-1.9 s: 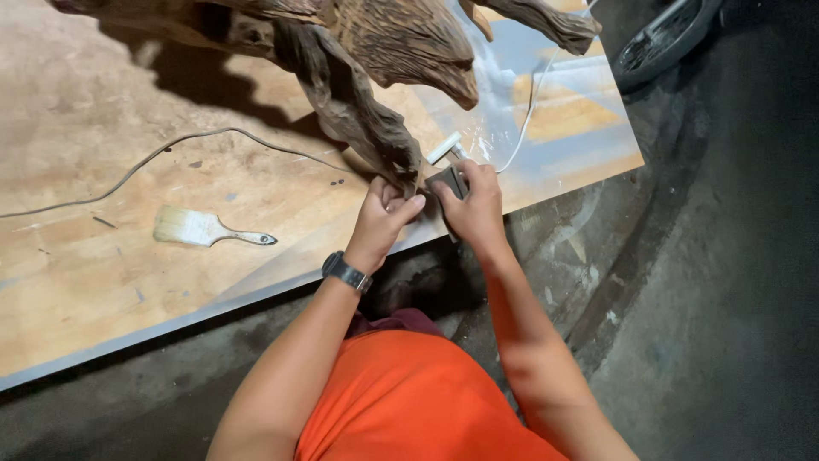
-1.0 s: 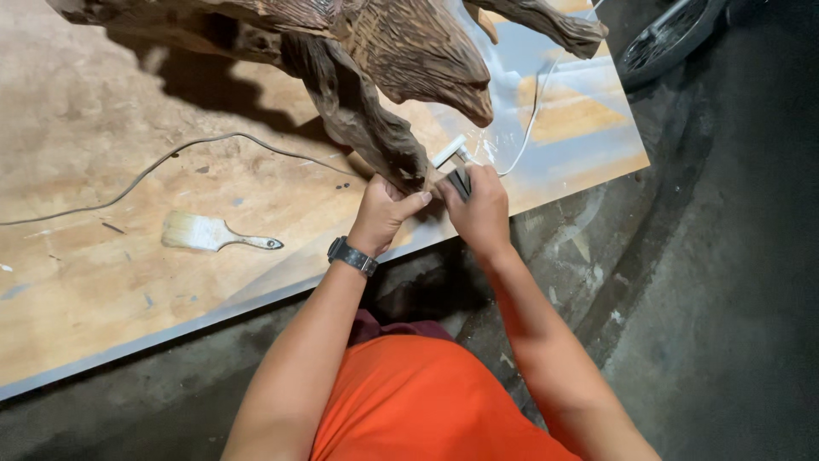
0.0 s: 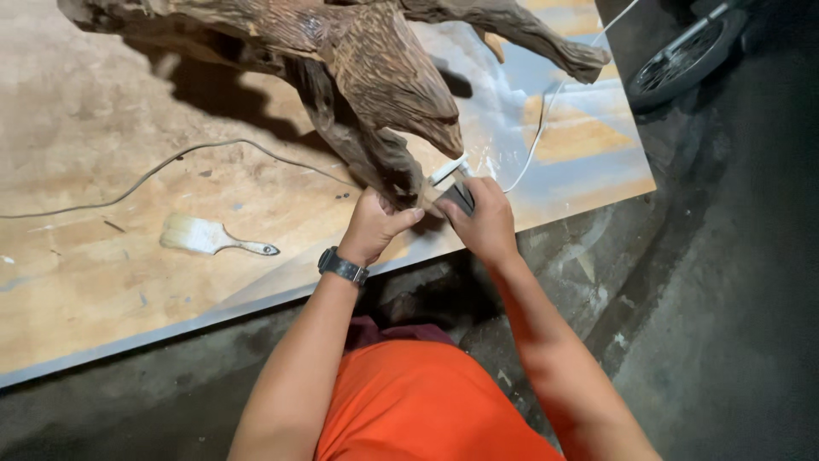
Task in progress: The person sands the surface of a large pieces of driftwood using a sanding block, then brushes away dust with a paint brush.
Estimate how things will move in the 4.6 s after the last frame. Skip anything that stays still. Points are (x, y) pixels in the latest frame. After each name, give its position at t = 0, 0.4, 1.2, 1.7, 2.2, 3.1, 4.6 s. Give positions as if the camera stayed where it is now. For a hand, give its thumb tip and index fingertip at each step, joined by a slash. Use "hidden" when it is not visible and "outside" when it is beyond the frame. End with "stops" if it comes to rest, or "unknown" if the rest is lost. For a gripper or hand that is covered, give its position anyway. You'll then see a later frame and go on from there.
dark gray folded sandpaper block: (457, 200) (445, 189) (445, 188) (447, 191) (442, 187) (432, 183) (447, 187)
left hand: (427, 219)/(412, 178) (426, 218)/(409, 175) (393, 146)/(380, 130) (410, 138)/(391, 121) (408, 143)/(392, 128) (413, 141)/(401, 142) (619, 359)/(599, 253)
right hand: (438, 212)/(461, 195) (429, 198)/(448, 181) (425, 200)/(445, 189) (431, 201)/(451, 183) (425, 198)/(444, 178) (417, 198)/(429, 176) (436, 200)/(441, 193)

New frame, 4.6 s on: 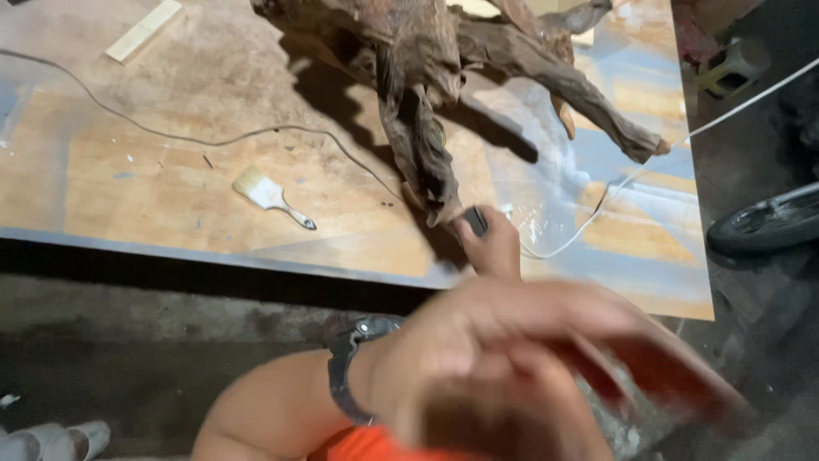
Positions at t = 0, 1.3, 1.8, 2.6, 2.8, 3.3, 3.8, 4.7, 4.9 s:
left hand: (561, 382)/(561, 258) (503, 17)/(407, 45) unknown

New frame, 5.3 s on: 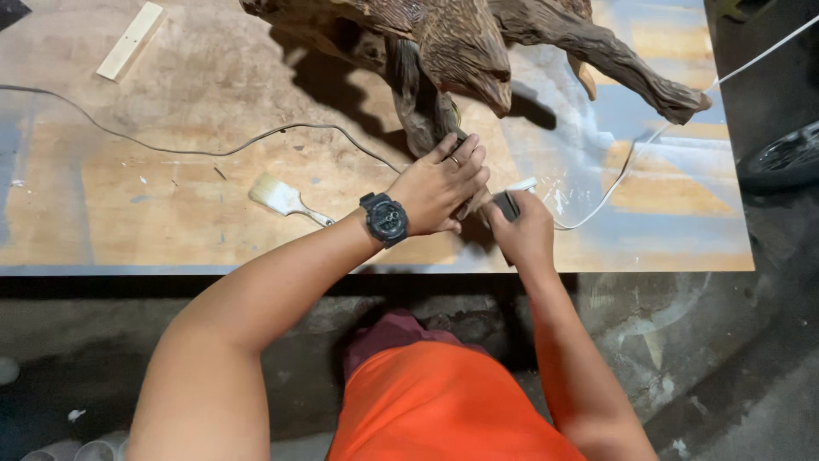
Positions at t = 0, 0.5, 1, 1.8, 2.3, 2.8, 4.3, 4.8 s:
left hand: (450, 241)/(484, 178) (474, 200)/(482, 181) (467, 200)/(482, 182) (466, 198)/(484, 178) (460, 198)/(481, 178) stops
right hand: (487, 214)/(502, 207) (487, 222)/(504, 208) (488, 213)/(507, 201) (490, 211)/(512, 200) (487, 223)/(512, 213) (494, 214)/(518, 205) (497, 209)/(516, 214) (499, 208)/(520, 215)

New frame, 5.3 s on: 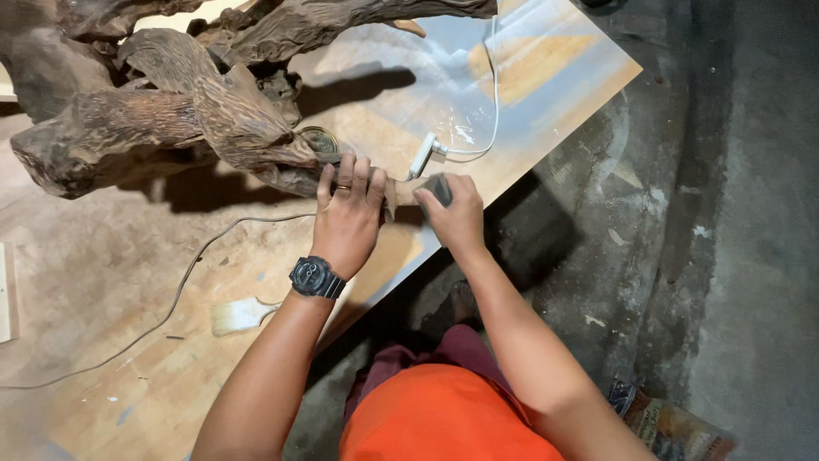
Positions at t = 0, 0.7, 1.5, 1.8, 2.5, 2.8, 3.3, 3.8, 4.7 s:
right hand: (415, 201)/(435, 189) (411, 183)/(434, 171) (417, 194)/(437, 185) (422, 191)/(443, 199) (421, 185)/(442, 189) (419, 188)/(439, 192) (419, 182)/(436, 187) (425, 198)/(439, 204) (424, 190)/(436, 194)

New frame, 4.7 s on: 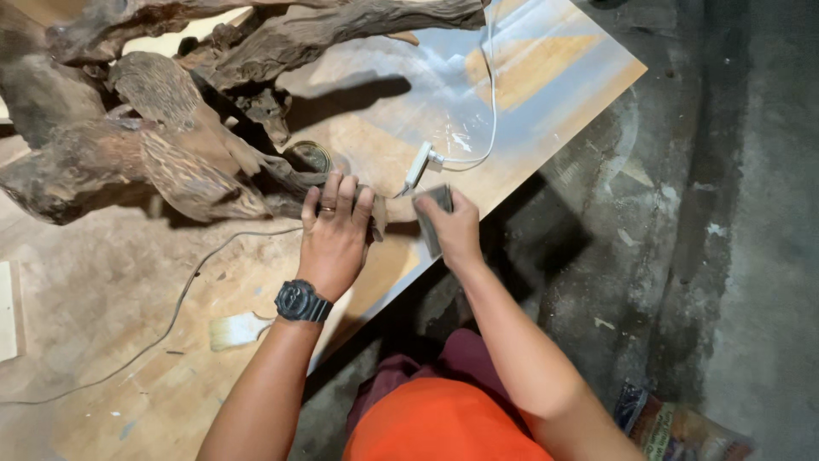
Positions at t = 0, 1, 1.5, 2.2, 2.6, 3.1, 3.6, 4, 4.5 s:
dark gray folded sandpaper block: (433, 209) (451, 226) (428, 208) (404, 189) (406, 189) (404, 182) (408, 197) stops
left hand: (372, 229)/(368, 198) (481, 279)/(454, 267) (428, 250)/(421, 248) (367, 198)/(354, 190) (362, 202)/(352, 190) (364, 201)/(361, 196) stops
right hand: (415, 205)/(428, 209) (464, 191)/(439, 215) (423, 226)/(429, 225) (404, 210)/(423, 205) (396, 212)/(421, 208) (396, 203)/(421, 199) (400, 218)/(423, 210) (398, 214)/(426, 210) (392, 217)/(419, 228)

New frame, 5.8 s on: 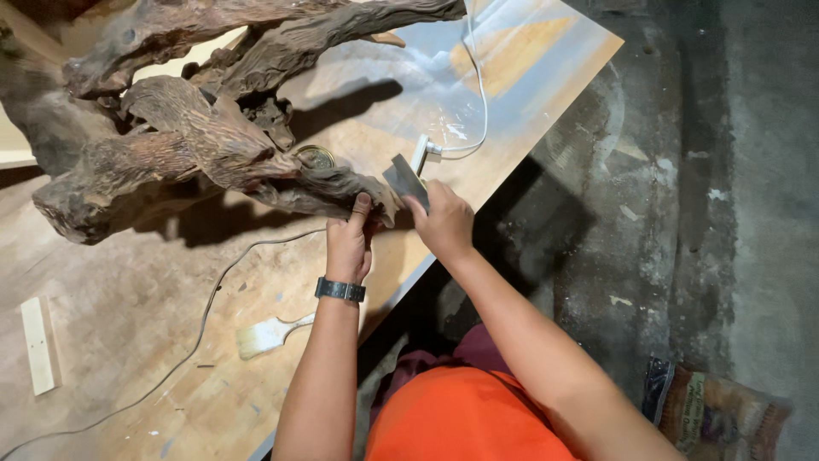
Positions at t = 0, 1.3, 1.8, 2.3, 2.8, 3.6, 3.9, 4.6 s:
dark gray folded sandpaper block: (407, 184) (405, 182) (411, 182) (411, 170) (418, 184) (417, 169) (419, 165) (423, 183)
right hand: (406, 208)/(428, 209) (404, 204)/(426, 202) (412, 204)/(433, 204) (407, 190)/(431, 194) (412, 204)/(435, 210) (409, 188)/(432, 194) (410, 183)/(432, 192) (411, 201)/(433, 208)

